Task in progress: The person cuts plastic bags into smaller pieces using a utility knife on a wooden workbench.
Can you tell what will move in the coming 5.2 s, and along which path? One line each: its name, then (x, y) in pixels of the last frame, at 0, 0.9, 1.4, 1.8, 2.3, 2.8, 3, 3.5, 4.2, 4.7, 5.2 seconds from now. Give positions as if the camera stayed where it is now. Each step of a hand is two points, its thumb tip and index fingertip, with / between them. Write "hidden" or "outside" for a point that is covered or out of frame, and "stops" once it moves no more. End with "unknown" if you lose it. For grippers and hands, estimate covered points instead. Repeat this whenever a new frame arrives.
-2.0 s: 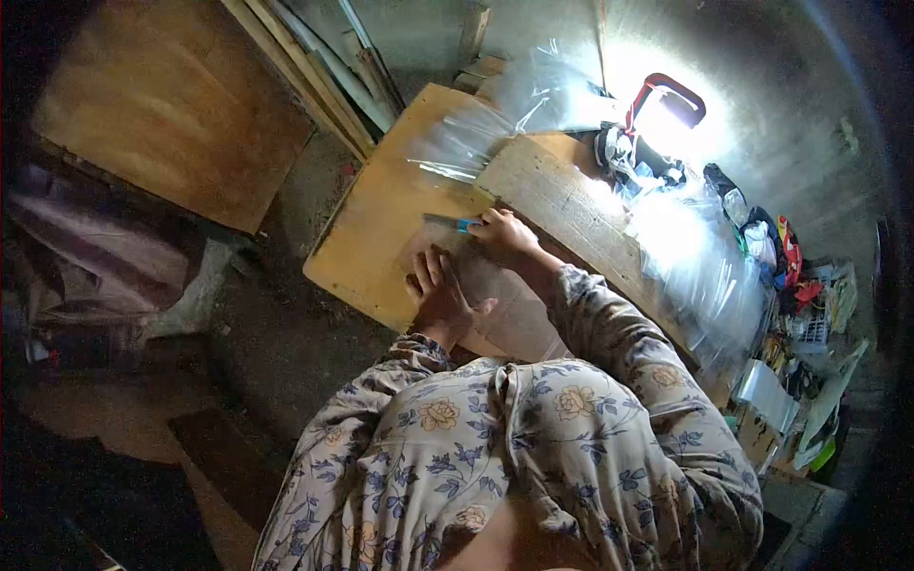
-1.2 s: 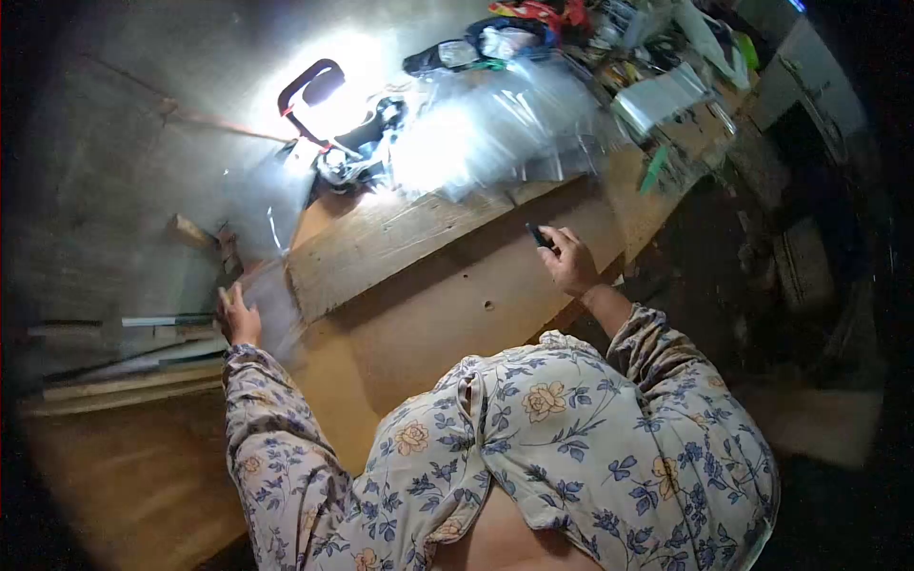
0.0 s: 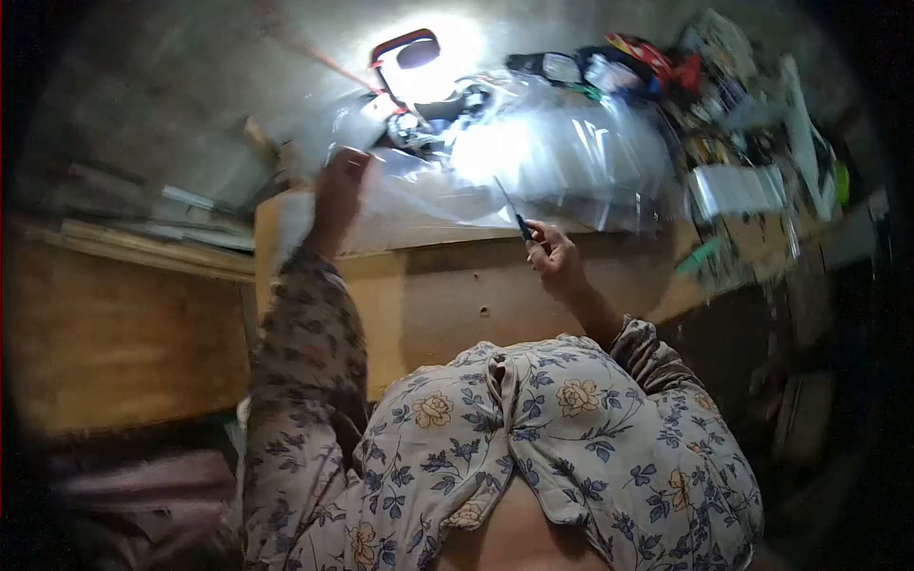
blue utility knife: (523, 227) (460, 287) (460, 310) (462, 317) (474, 313) (466, 297) (435, 293) (348, 289) (310, 287) (465, 270) (526, 281)
clear plastic bag: (421, 188) (232, 301) (361, 308) (378, 313) (376, 327) (367, 324) (364, 324) (349, 328) (317, 324) (289, 297) hidden
left hand: (369, 159)/(362, 161) (178, 264)/(169, 278) (414, 306)/(411, 306) (424, 313)/(420, 312) (450, 326)/(402, 306) (448, 326)/(386, 312) (445, 328)/(385, 313) (445, 331)/(384, 315) (384, 333)/(340, 319) (264, 277)/(268, 272) (405, 193)/(412, 164)
right hand: (530, 245)/(528, 226) (477, 297)/(465, 285) (480, 319)/(470, 308) (485, 327)/(473, 318) (501, 320)/(487, 315) (491, 299)/(476, 297) (458, 293)/(446, 292) (360, 291)/(361, 281) (326, 292)/(319, 281) (482, 288)/(474, 273) (539, 301)/(535, 287)

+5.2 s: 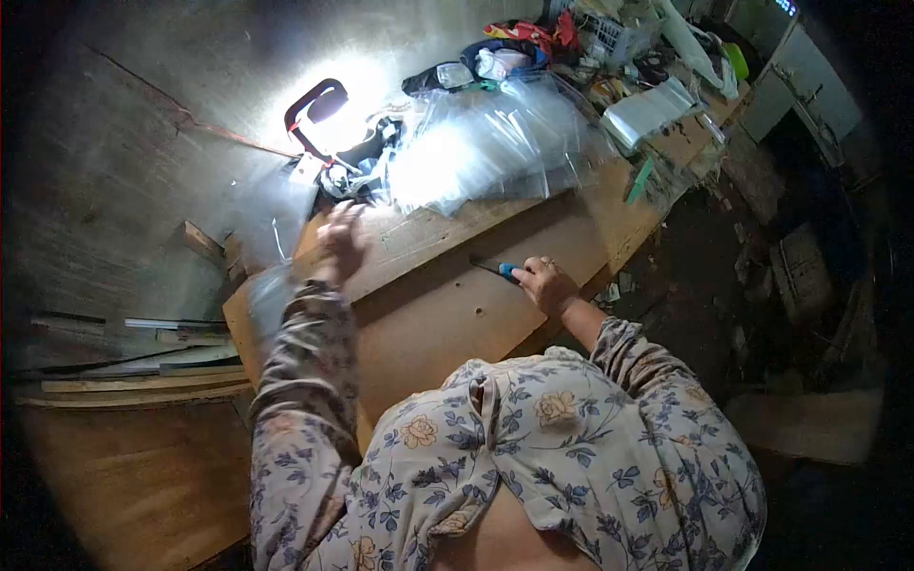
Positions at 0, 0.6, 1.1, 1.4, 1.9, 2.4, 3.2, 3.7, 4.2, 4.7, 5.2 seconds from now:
blue utility knife: (507, 270) (498, 265) (480, 259) (457, 270) (475, 308) (473, 306) (451, 302) (366, 322) (419, 319) (356, 329) (426, 288)
clear plastic bag: hidden (460, 160) (266, 235) (303, 329) (372, 355) (396, 353) (386, 354) (375, 356) (386, 370) (385, 364) (313, 383)
left hand: (364, 236)/(360, 206) (453, 177)/(454, 172) (226, 153)/(221, 159) (275, 279)/(272, 284) (428, 326)/(417, 331) (474, 326)/(466, 329) (466, 333)/(397, 338) (436, 334)/(413, 334) (435, 345)/(406, 341) (412, 357)/(357, 363) (281, 367)/(281, 363)
right hand: (526, 282)/(517, 271) (521, 281)/(510, 269) (506, 271)/(494, 260) (485, 277)/(471, 266) (499, 304)/(485, 302) (498, 304)/(487, 302) (475, 297)/(461, 298) (386, 316)/(379, 318) (441, 310)/(428, 316) (379, 326)/(372, 326) (447, 293)/(436, 288)

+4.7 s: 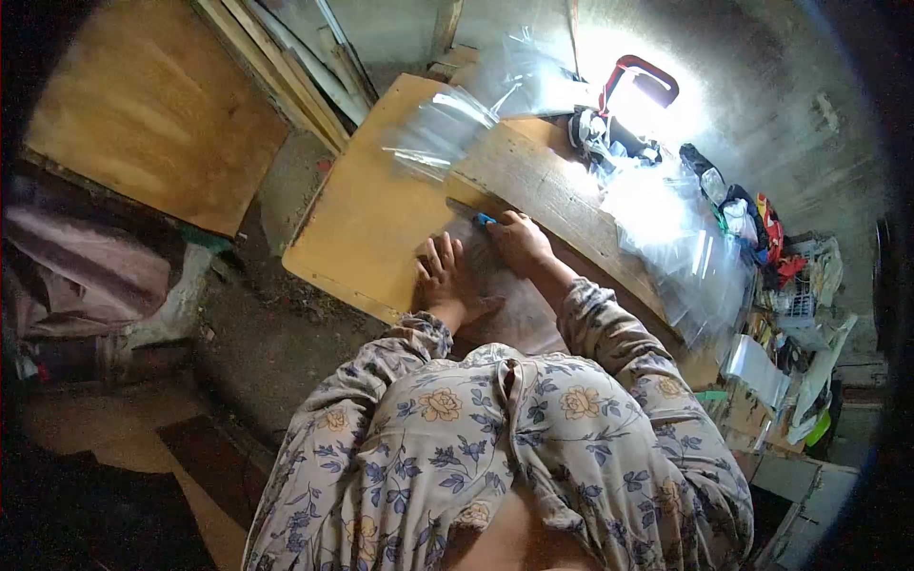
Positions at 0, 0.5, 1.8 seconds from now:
blue utility knife: (483, 218) (564, 267) (595, 313)
clear plastic bag: (468, 264) (403, 204) hidden
left hand: (487, 285)/(454, 237) (399, 163)/(403, 161) (598, 120)/(597, 118)
right hand: (499, 239)/(493, 231) (569, 288)/(569, 276) (591, 339)/(596, 324)

